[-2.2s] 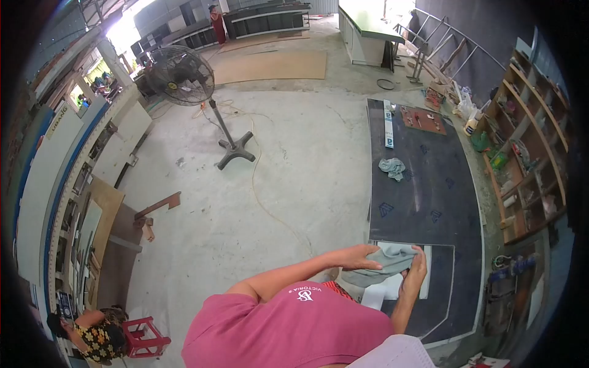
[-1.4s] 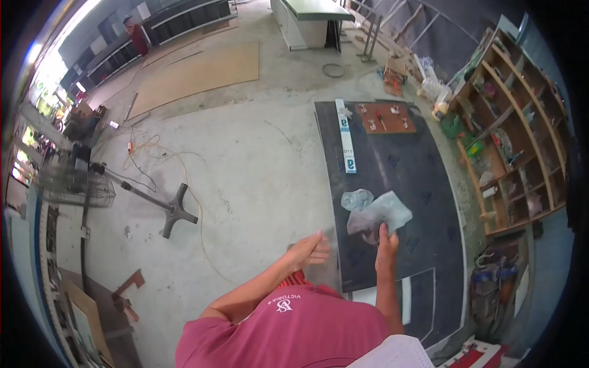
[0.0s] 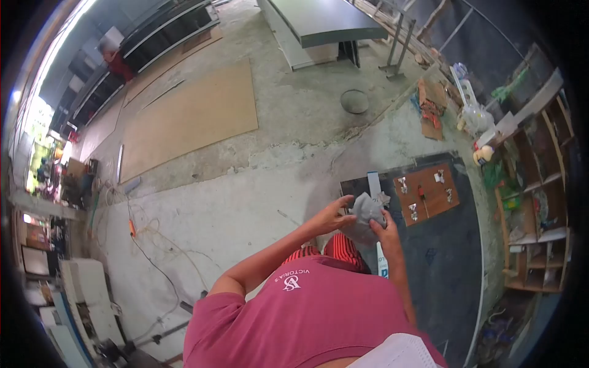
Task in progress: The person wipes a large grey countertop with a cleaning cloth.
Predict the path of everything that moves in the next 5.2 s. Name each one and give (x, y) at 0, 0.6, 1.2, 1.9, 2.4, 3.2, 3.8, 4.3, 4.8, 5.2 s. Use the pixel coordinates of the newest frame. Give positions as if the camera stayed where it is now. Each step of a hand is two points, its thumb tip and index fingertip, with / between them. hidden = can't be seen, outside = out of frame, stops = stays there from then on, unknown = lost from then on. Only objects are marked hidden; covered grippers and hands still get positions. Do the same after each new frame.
grey-green cleaning cloth: (366, 215) (320, 73) (303, 16) (308, 22) (337, 17) (333, 36) (365, 19) (339, 23) (335, 20) (320, 23)
left hand: (355, 216)/(351, 198) (314, 69)/(310, 72) (303, 12)/(299, 15) (298, 22)/(294, 23) (312, 22)/(306, 19) unknown
right hand: (371, 221)/(375, 208) (381, 156)/(383, 152) (364, 66)/(364, 60) (306, 31)/(304, 24) (334, 23)/(332, 19) (334, 32)/(335, 37) (370, 17)/(371, 18) (334, 27)/(335, 23) (336, 20)/(336, 17) (312, 25)/(313, 20)

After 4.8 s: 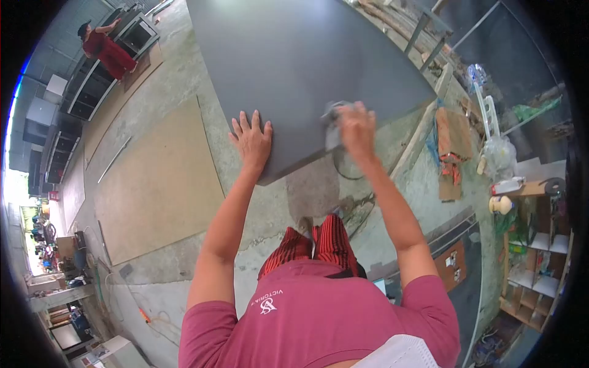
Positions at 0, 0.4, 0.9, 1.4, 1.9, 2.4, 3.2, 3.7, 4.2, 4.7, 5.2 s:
grey-green cleaning cloth: (339, 122) (296, 144) (416, 83) (282, 126) (261, 139) (236, 127) (267, 152) (234, 132) (289, 229) (237, 199) (322, 142)
left hand: (268, 124)/(254, 112) (257, 124)/(246, 113) (256, 205)/(250, 204) (254, 209)/(252, 206) (275, 163)/(260, 139) (233, 130)/(231, 117) (273, 152)/(269, 142) (241, 142)/(237, 132) (271, 213)/(277, 208) (227, 200)/(228, 190) (259, 179)/(247, 162)
right hand: (341, 120)/(342, 108) (276, 156)/(274, 134) (410, 81)/(429, 81) (262, 139)/(264, 117) (277, 131)/(265, 141) (356, 168)/(360, 154) (336, 216)/(335, 205) (365, 230)/(365, 221) (344, 233)/(343, 223) (323, 231)/(326, 206) (317, 169)/(327, 139)

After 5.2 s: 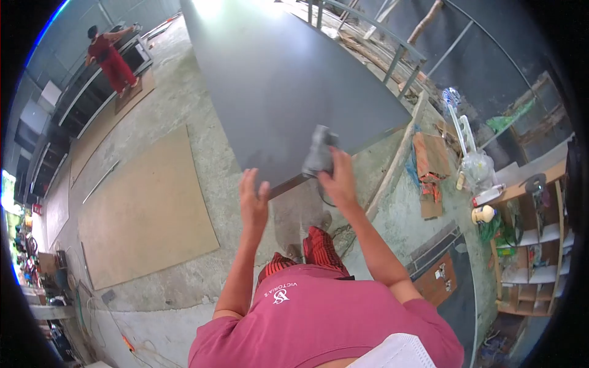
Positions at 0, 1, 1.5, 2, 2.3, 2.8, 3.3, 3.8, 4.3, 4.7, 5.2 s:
grey-green cleaning cloth: (320, 153) (363, 75) (231, 144) (233, 150) (239, 150) (223, 176) (222, 138) (238, 180) (218, 144) (220, 192) (243, 190)
right hand: (316, 176)/(324, 150) (363, 84)/(366, 74) (245, 158)/(230, 148) (240, 169)/(231, 150) (246, 167)/(237, 150) (232, 183)/(225, 166) (291, 142)/(298, 126) (292, 139)/(297, 125) stops

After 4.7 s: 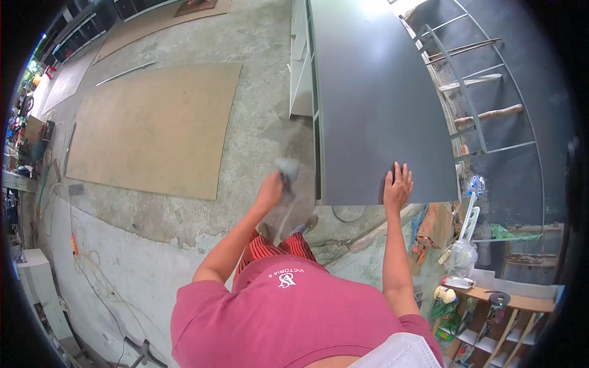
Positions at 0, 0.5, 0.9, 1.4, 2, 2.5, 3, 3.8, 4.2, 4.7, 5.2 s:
grey-green cleaning cloth: (287, 176) (330, 199) (300, 109) (302, 60) (309, 119) (369, 169) (383, 210) (413, 209) (442, 206) (461, 204) (466, 176)
left hand: (283, 183)/(283, 178) (312, 204)/(315, 191) (297, 124)/(290, 110) (301, 68)/(301, 63) (304, 122)/(304, 114) (355, 180)/(357, 173) (377, 196)/(382, 177) (433, 151)/(430, 135) (436, 132)/(431, 118) (436, 120)/(430, 108) (434, 106)/(426, 96)
right hand: (390, 173)/(398, 163) (389, 175)/(395, 164) (387, 174)/(393, 163) (385, 167)/(391, 156) (390, 167)/(395, 157) (365, 193)/(379, 181) (370, 212)/(371, 210) (420, 208)/(411, 204) (442, 205)/(438, 202) (458, 209)/(462, 204) (465, 187)/(467, 179)

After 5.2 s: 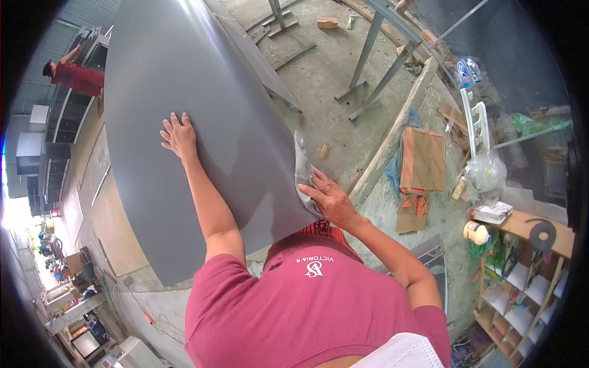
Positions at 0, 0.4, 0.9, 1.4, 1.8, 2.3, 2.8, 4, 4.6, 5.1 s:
grey-green cleaning cloth: (305, 175) (259, 173) (224, 150) (215, 179) (172, 66) (165, 194) (157, 189) (143, 158) (126, 232) (156, 244)
left hand: (185, 115)/(172, 114) (186, 104)/(171, 106) (184, 152)/(170, 151) (184, 217)/(175, 228) (182, 223)/(175, 237) (193, 213)/(179, 224) (234, 280)/(211, 281) (151, 285)/(146, 280) (141, 281)/(141, 269) (139, 285)/(139, 274)
right hand: (313, 196)/(302, 185) (277, 186)/(264, 187) (234, 150)/(224, 150) (224, 175)/(219, 178) (182, 74)/(174, 72) (180, 195)/(170, 195) (162, 199)/(149, 184) (145, 167)/(141, 154) (136, 243)/(126, 235) (161, 251)/(158, 245)

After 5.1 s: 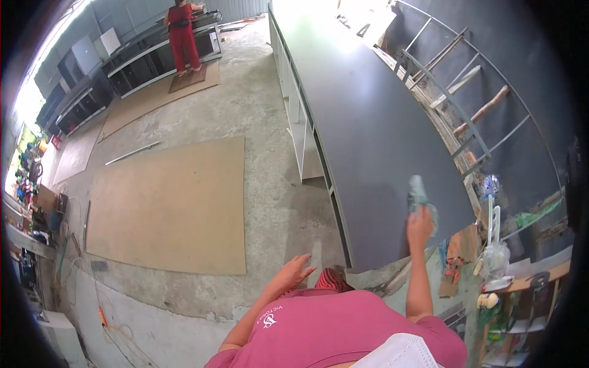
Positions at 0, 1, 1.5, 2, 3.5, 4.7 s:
grey-green cleaning cloth: (421, 204) (410, 192) (341, 194) (409, 195) (421, 189) (405, 127)
left hand: (313, 267)/(308, 255) (289, 274)/(285, 261) (293, 269)/(289, 256) (289, 266)/(285, 255) (317, 157)/(320, 154) (319, 69)/(318, 64)
right hand: (412, 216)/(421, 206) (399, 201)/(406, 190) (337, 213)/(336, 197) (406, 208)/(412, 197) (411, 189)/(421, 186) (398, 126)/(407, 124)

